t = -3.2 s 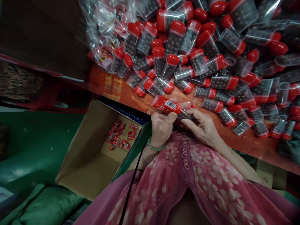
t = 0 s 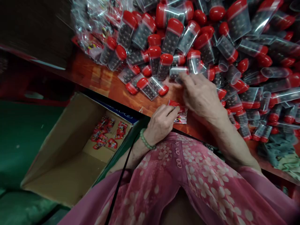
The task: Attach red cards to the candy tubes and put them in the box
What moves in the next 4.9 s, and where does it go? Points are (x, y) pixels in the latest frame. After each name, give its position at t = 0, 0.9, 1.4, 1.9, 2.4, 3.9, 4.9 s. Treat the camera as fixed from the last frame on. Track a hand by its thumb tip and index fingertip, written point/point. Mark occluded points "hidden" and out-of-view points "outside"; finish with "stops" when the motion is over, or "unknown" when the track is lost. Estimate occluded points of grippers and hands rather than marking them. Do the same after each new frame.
clear candy tube with red cap: (186, 94) (200, 116) (195, 117) (196, 117) (189, 116) (174, 103) (173, 102)
red printed card sleeve: hidden (177, 116) (177, 120) (176, 121) (172, 120) (165, 90) (166, 90)
left hand: (177, 114)/(180, 109) (180, 119)/(178, 118) (183, 124)/(179, 121) (185, 124)/(181, 123) (184, 121)/(184, 123) (174, 100)/(183, 101) (173, 99)/(179, 105)
right hand: (188, 89)/(179, 75) (200, 121)/(208, 112) (197, 121)/(196, 114) (195, 119)/(196, 113) (188, 118)/(188, 112) (175, 113)/(177, 110) (169, 111)/(182, 103)

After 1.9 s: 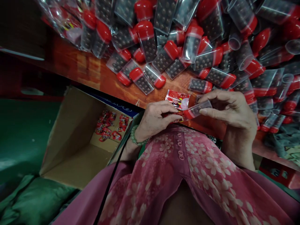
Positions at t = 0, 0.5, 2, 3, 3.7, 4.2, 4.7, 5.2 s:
clear candy tube with red cap: (198, 109) (189, 109) (173, 95) (171, 94) (166, 96) (87, 126) hidden hidden
red printed card sleeve: (175, 114) (171, 114) (160, 79) (162, 80) (164, 94) (87, 126) hidden hidden
left hand: (185, 118)/(181, 116) (185, 115)/(185, 116) (171, 91)/(183, 91) (170, 90)/(178, 97) (168, 101)/(183, 105) (97, 130)/(95, 120) (177, 116)/(183, 103) (181, 108)/(183, 107)
right hand: (197, 112)/(198, 106) (189, 112)/(189, 104) (173, 107)/(176, 103) (166, 105)/(182, 94) (166, 114)/(176, 105) (174, 120)/(174, 112) (184, 111)/(179, 107) (194, 99)/(190, 91)

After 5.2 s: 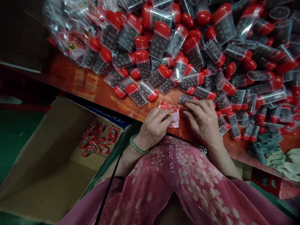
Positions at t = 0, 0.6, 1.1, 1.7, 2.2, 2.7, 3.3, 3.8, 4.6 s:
clear candy tube with red cap: (188, 100) (197, 109) (206, 118) (188, 129) (181, 128) (182, 130) (183, 129) (183, 119) (171, 115)
red printed card sleeve: hidden hidden (173, 121) (173, 127) (167, 129) (169, 131) (168, 129) (165, 114) (154, 106)
left hand: (172, 120)/(174, 119) (173, 116)/(173, 117) (179, 124)/(176, 123) (177, 130)/(172, 131) (178, 135)/(179, 127) (181, 135)/(180, 125) (179, 131)/(178, 133) (170, 130)/(175, 114) (168, 112)/(173, 104)
right hand: (184, 112)/(180, 105) (186, 100)/(182, 96) (207, 124)/(216, 113) (191, 135)/(183, 130) (183, 131)/(179, 127) (182, 134)/(180, 130) (184, 133)/(183, 127) (185, 120)/(188, 114) (170, 120)/(172, 113)

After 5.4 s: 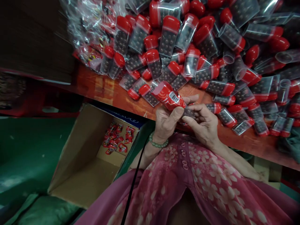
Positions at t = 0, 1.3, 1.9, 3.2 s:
clear candy tube with red cap: (187, 111) (182, 106) (178, 106) (158, 94)
red printed card sleeve: (169, 96) (165, 93) (161, 92) (154, 92)
left hand: (183, 106)/(188, 99) (178, 103)/(185, 98) (178, 100)/(181, 98) (162, 92)/(174, 95)
right hand: (180, 118)/(185, 113) (178, 115)/(182, 110) (173, 113)/(176, 108) (158, 106)/(166, 94)

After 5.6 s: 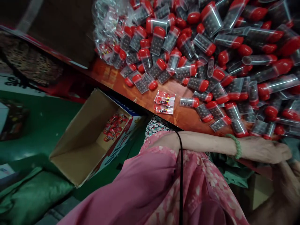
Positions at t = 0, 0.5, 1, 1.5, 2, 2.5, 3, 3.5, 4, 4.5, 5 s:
clear candy tube with red cap: (189, 102) (189, 102) (189, 102) (193, 105) (198, 107) (199, 106) (198, 107) (196, 108) (179, 99) (179, 100) (182, 101)

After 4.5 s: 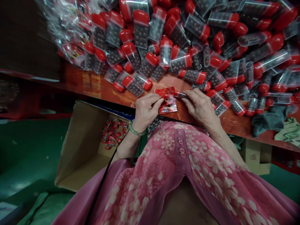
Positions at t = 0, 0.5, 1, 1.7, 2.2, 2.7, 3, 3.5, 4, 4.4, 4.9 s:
clear candy tube with red cap: (179, 94) (188, 99) (178, 107) (175, 104) (175, 98) (171, 96) (166, 95) (156, 100) hidden hidden hidden
red printed card sleeve: (165, 92) (164, 98) (163, 106) (163, 105) (154, 89) (155, 84) (151, 84) (151, 98) hidden hidden hidden
left hand: (164, 99)/(164, 103) (167, 102)/(163, 101) (169, 108)/(166, 107) (172, 107)/(173, 104) (161, 96)/(161, 83) (166, 88)/(167, 88) (160, 85)/(172, 85) (155, 100)/(164, 105) (97, 132)/(98, 132) (167, 107)/(169, 94) (167, 98)/(169, 99)
right hand: (183, 98)/(179, 94) (186, 102)/(184, 97) (179, 108)/(174, 104) (175, 107)/(169, 104) (172, 101)/(171, 93) (171, 102)/(172, 95) (167, 99)/(170, 91) (160, 114)/(164, 101) (171, 102)/(168, 96) (171, 102)/(168, 102) (187, 84)/(185, 74)

